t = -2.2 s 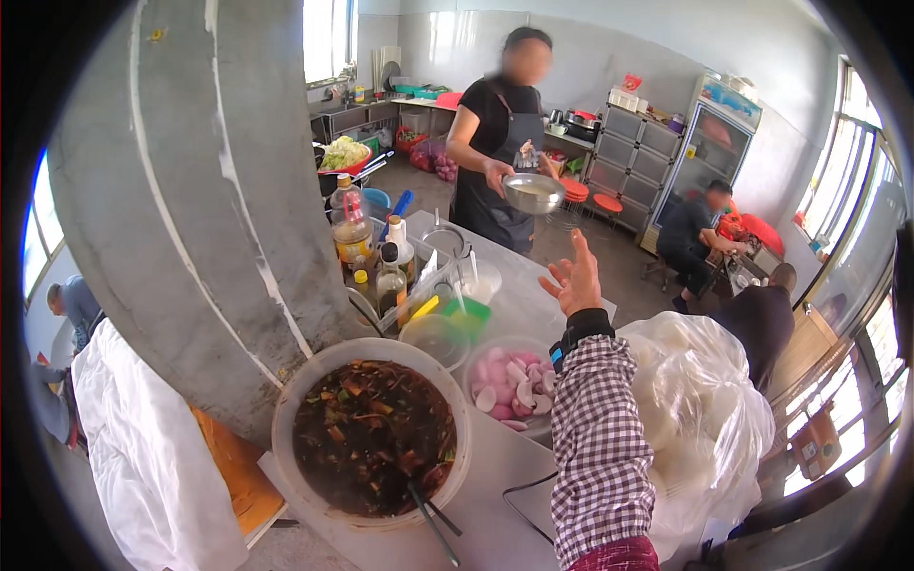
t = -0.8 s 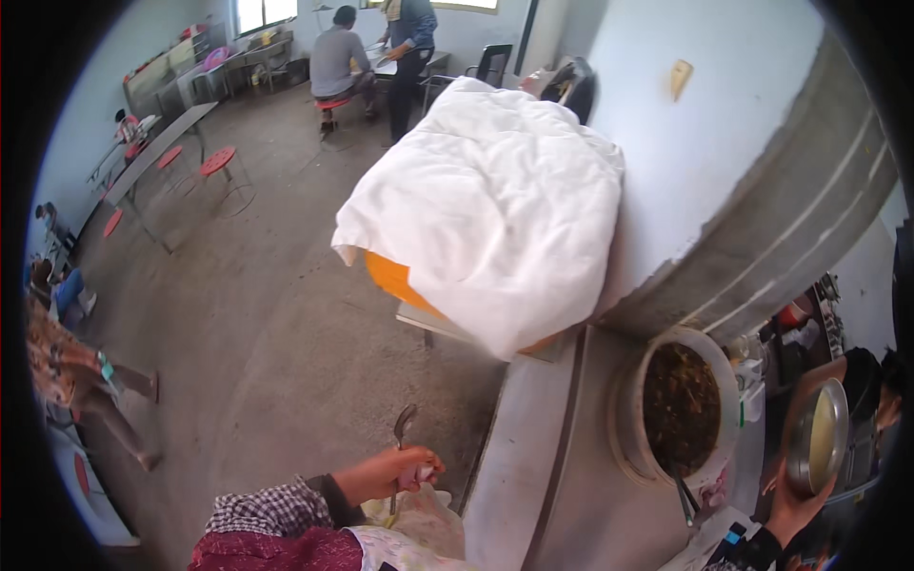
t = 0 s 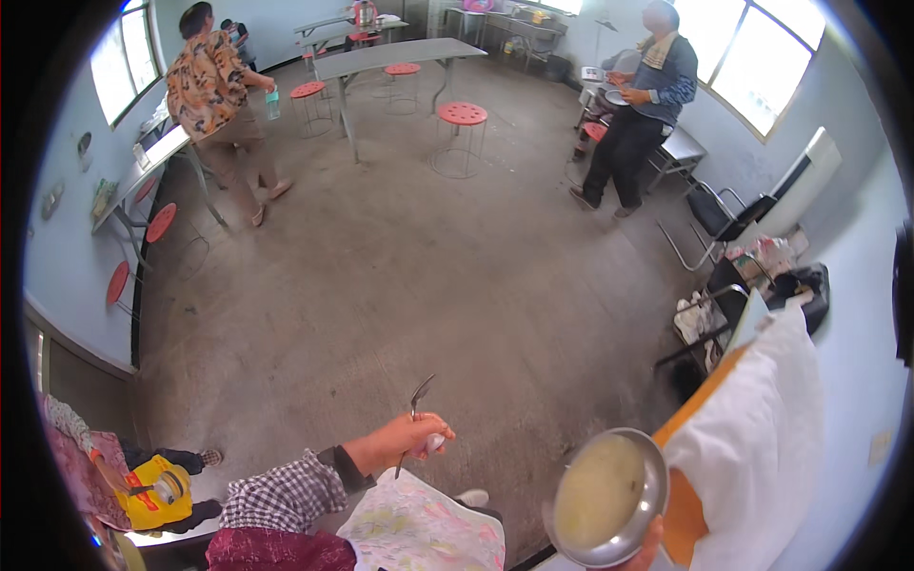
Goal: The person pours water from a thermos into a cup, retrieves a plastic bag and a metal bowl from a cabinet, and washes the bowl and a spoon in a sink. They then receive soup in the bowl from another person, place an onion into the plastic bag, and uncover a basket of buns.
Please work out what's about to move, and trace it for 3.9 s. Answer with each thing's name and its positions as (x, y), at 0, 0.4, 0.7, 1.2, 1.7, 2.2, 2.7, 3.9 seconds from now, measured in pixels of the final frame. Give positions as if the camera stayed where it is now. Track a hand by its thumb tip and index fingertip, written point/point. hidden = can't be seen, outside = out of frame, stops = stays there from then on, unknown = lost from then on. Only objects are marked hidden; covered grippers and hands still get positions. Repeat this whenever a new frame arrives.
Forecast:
metal soup bowl: (608, 497) (524, 261) (512, 138) (540, 93) (548, 69) (524, 53) (470, 28) (388, 29)
metal spoon: (413, 414) (328, 342) (284, 298) (444, 96) (488, 79) (484, 53) (450, 38) (394, 24)
piece of red onion: (434, 443) (370, 331) (305, 322) (453, 107) (495, 85) (492, 56) (457, 38) (398, 23)
left hand: (444, 424)/(451, 435) (371, 331)/(371, 329) (306, 308)/(310, 311) (453, 98)/(456, 107) (495, 82)/(497, 87) (486, 53)/(493, 54) (448, 37)/(455, 37) (392, 23)/(396, 23)
right hand: (651, 521)/(641, 504) (572, 273)/(558, 272) (550, 145)/(535, 145) (562, 102)/(553, 104) (561, 78)/(560, 81) (535, 56)/(529, 60) (478, 30)/(473, 33) (392, 37)/(391, 40)

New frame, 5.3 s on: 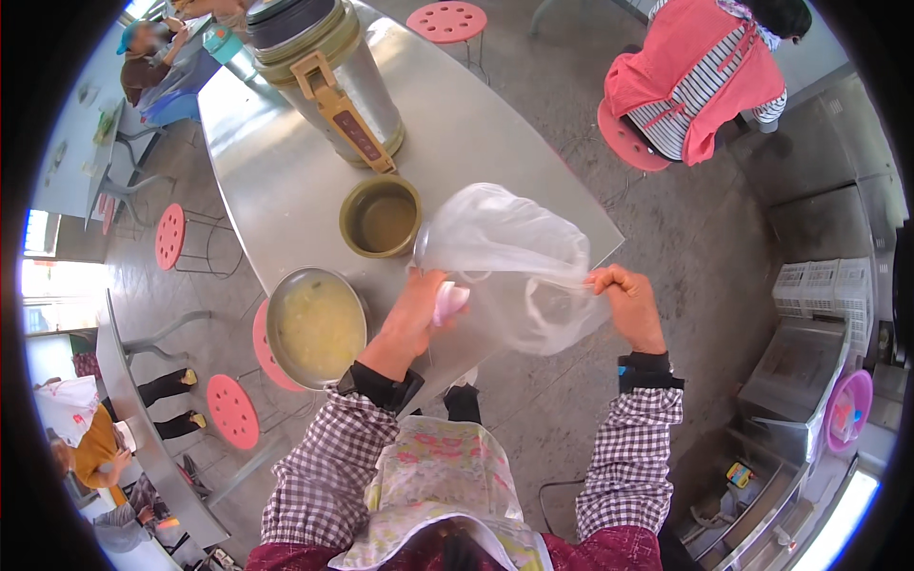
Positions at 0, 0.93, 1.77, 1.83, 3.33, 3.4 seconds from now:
metal spoon: (420, 260) (454, 242) (485, 249) (497, 257) hidden hidden
piece of red onion: (450, 301) (478, 274) hidden hidden hidden hidden
thin white plastic bag: (511, 267) (488, 255) (504, 233) (506, 232) hidden hidden
left hand: (446, 265)/(455, 271) (469, 250)/(485, 248) (466, 249)/(469, 235) (475, 252)/(471, 233) outside outside
right hand: (604, 289)/(595, 288) (523, 279)/(530, 254) (490, 300)/(497, 269) (502, 298)/(503, 273) outside outside

